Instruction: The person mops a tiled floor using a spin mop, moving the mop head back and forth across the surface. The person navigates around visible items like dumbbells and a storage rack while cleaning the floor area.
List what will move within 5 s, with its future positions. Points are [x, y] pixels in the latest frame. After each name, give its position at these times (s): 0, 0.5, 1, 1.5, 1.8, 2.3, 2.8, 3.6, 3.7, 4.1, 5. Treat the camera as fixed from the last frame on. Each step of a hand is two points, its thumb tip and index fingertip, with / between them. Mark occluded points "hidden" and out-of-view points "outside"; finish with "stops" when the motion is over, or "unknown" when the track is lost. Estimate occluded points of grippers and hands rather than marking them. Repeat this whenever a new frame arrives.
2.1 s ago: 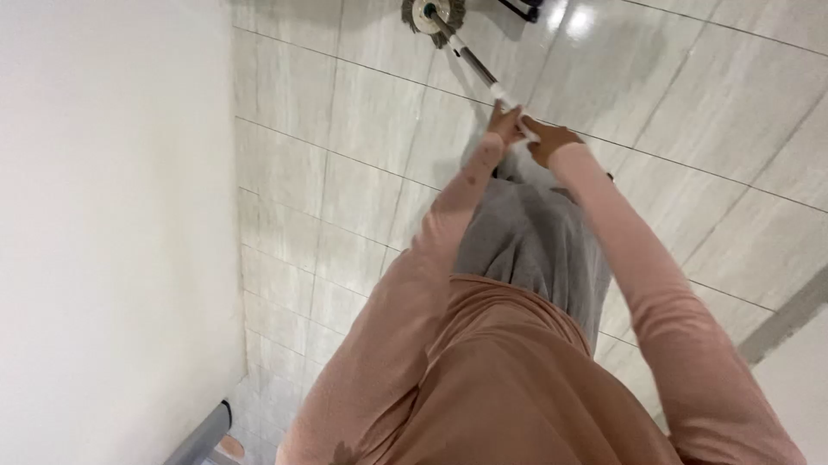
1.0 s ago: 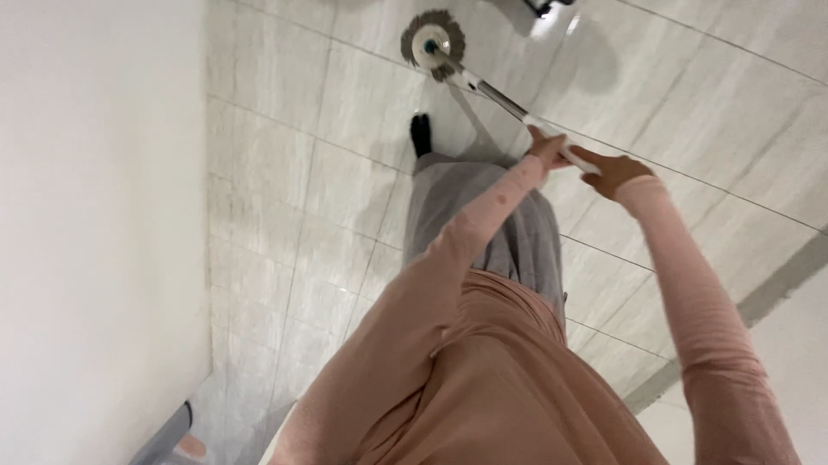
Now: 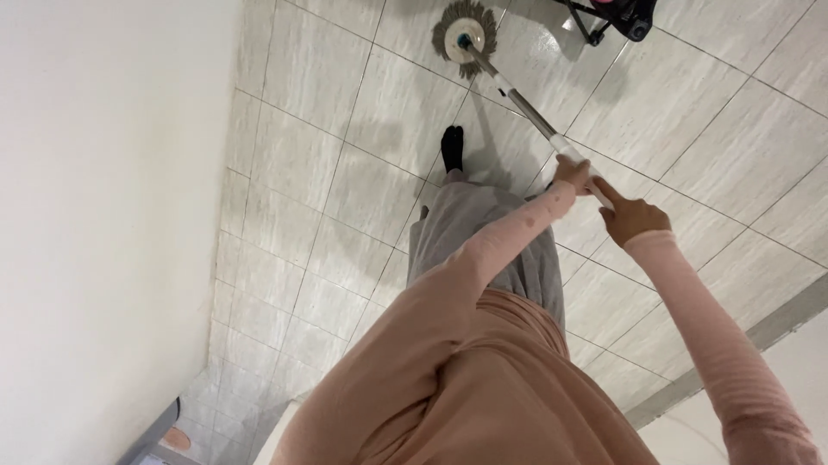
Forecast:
spin mop with grey and white handle: [523, 106] [435, 55] [301, 74] outside outside outside outside [387, 166] [382, 169] [272, 149] [219, 178]
left hand: [593, 155]/[555, 152] [497, 94]/[477, 93] [375, 89]/[370, 95] [216, 16]/[222, 22] [278, 32]/[302, 32] outside outside/[216, 1] [488, 180]/[459, 175] [477, 177]/[442, 174] [351, 155]/[332, 154] [291, 185]/[291, 189]
right hand: [599, 208]/[594, 177] [487, 152]/[482, 112] [350, 141]/[345, 109] [179, 40]/[174, 19] [244, 49]/[245, 26] [232, 10]/outside [186, 37]/[174, 4] [428, 245]/[420, 206] [429, 241]/[421, 206] [319, 207]/[311, 180] [225, 239]/[221, 213]

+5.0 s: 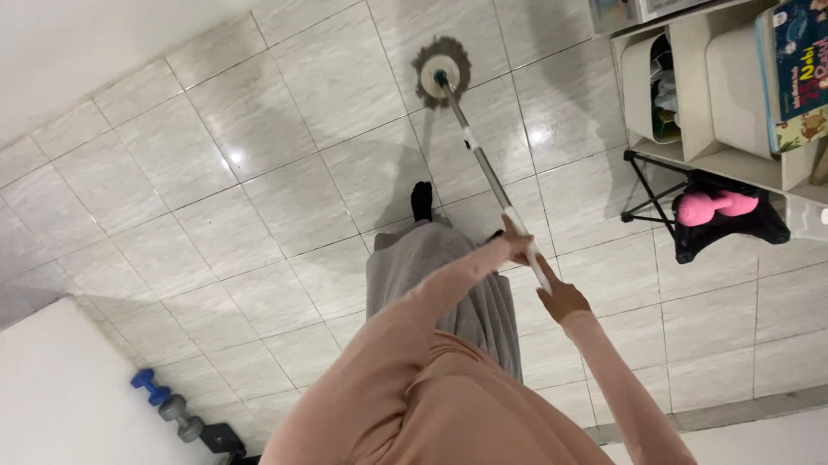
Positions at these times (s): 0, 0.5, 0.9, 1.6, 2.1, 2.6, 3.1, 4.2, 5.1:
spin mop with grey and white handle: [485, 165] [398, 68] [404, 144] [520, 376] [488, 324] [491, 401] [504, 365] [529, 421] [519, 462]
left hand: [540, 233]/[502, 214] [453, 118]/[428, 99] [436, 186]/[416, 166] [555, 410]/[524, 379] [496, 343]/[490, 331] [492, 432]/[487, 411] [493, 373]/[488, 351] [495, 428]/[495, 399] [475, 458]/[486, 437]
right hand: [533, 285]/[535, 249] [424, 171]/[431, 136] [437, 239]/[436, 210] outside/[561, 455] [505, 410]/[505, 385] outside [489, 439]/[494, 419] [484, 463]/[497, 450] outside

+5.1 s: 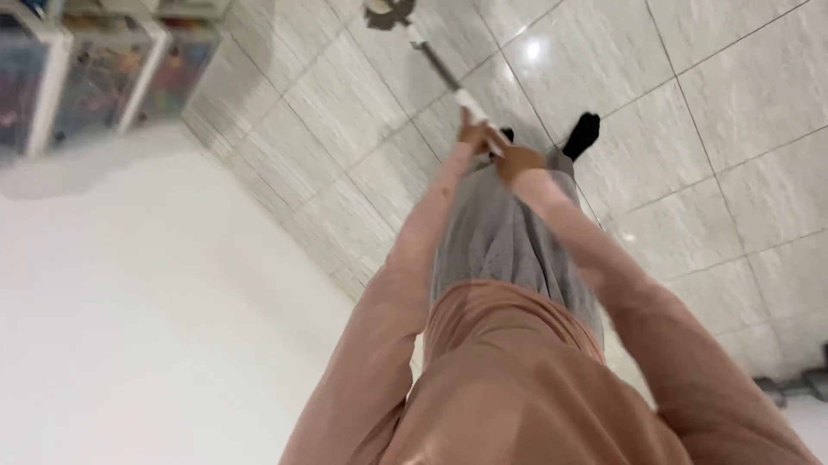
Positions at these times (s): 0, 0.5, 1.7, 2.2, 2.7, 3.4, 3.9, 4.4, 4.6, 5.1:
spin mop with grey and white handle: [436, 63] [549, 109] [660, 58] outside outside outside outside outside outside outside
left hand: [496, 118]/[467, 102] [603, 181]/[565, 153] [688, 160]/[660, 132] outside outside/[821, 82] outside outside outside outside outside
right hand: [498, 160]/[489, 132] [615, 229]/[607, 196] [720, 198]/[717, 167] [739, 1]/outside outside outside outside outside outside outside

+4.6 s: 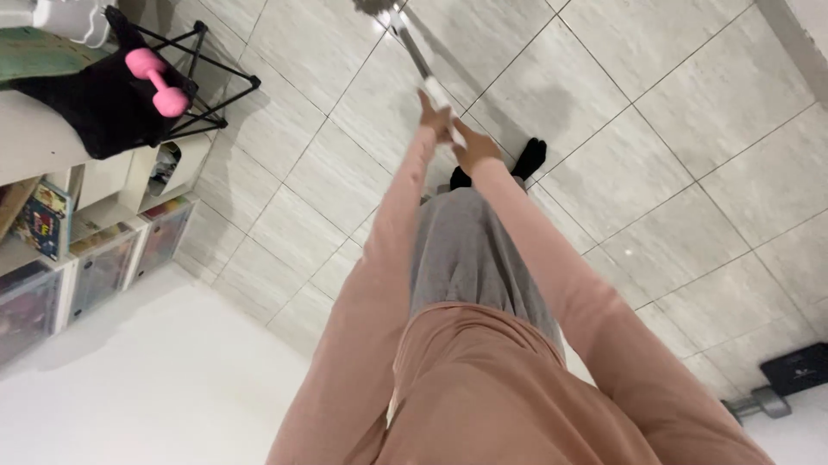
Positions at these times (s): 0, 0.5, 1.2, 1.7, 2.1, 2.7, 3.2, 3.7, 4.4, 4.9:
spin mop with grey and white handle: [410, 48] [562, 121] outside [672, 55] outside outside outside outside outside outside
left hand: [461, 109]/[427, 90] [615, 179]/[581, 179] [543, 33]/[516, 20] [725, 136]/[666, 121] [710, 76]/[654, 54] outside outside/[771, 50] outside outside outside
right hand: [453, 147]/[453, 120] [646, 237]/[633, 205] [582, 62]/[564, 33] [790, 168]/[769, 139] [753, 96]/[739, 66] outside outside outside outside outside

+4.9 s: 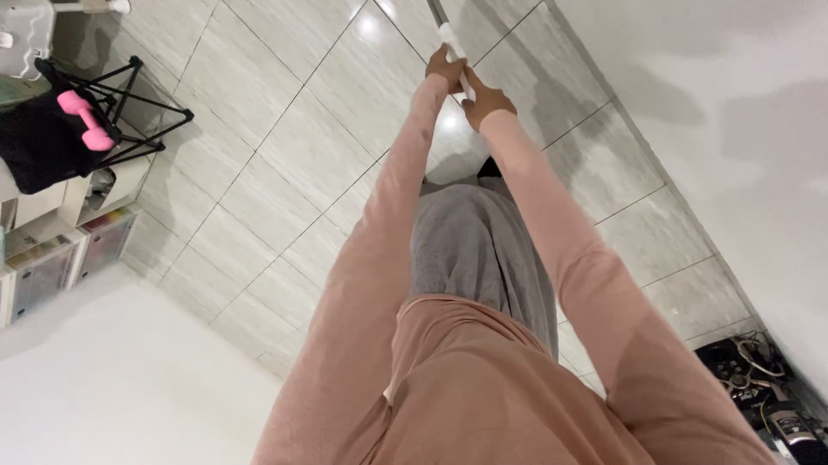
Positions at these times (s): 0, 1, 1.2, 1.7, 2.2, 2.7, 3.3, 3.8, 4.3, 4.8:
spin mop with grey and white handle: [436, 8] outside outside outside [689, 254] [770, 363] [621, 269] [724, 367] [578, 289] [644, 330]
left hand: [466, 57]/[447, 40] [542, 57]/[510, 47] outside [536, 81]/[516, 64] [727, 303]/[691, 279] [825, 435]/[761, 383] [648, 293]/[622, 269] [793, 410]/[744, 375] [621, 278]/[587, 269] [711, 348]/[670, 330]
right hand: [471, 99]/[468, 64] [524, 94]/[527, 57] outside [524, 117]/[533, 86] [756, 371]/[758, 341] outside [667, 356]/[667, 328] outside/[802, 447] [667, 377]/[650, 344] [746, 422]/[729, 390]

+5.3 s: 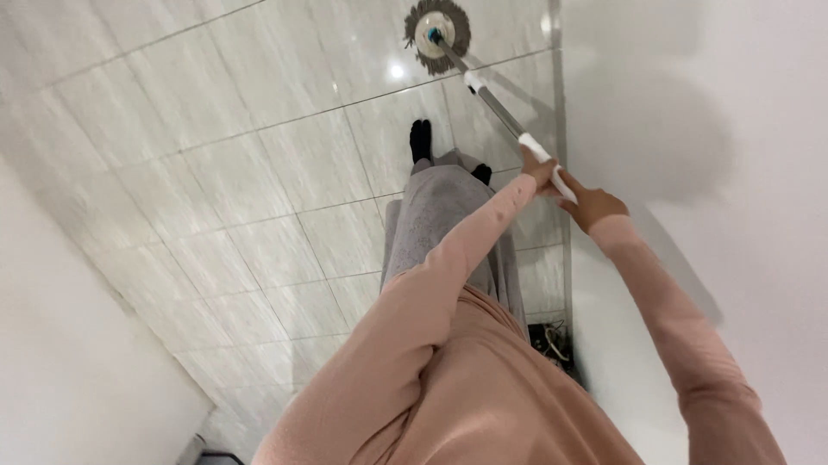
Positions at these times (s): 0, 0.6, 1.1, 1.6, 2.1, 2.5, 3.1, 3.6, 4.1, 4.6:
spin mop with grey and white handle: [497, 108] [253, 0] [387, 103] [300, 112] [92, 63] [204, 102] [93, 124] [143, 117] [25, 183] outside
left hand: [567, 158]/[525, 145] [317, 40]/[301, 37] [473, 136]/[454, 136] [377, 131]/[357, 129] [163, 84]/[167, 84] [279, 108]/[274, 121] [155, 110]/[163, 128] [219, 78]/[235, 101] [76, 157]/[97, 168] [16, 175]/[35, 184]
right hand: [561, 200]/[560, 171] [314, 67]/[309, 40] [457, 166]/[453, 140] [353, 177]/[354, 147] [144, 107]/[142, 84] [209, 134]/[214, 112] [124, 135]/[117, 120] [103, 119]/[112, 104] [23, 192]/[28, 178] outside

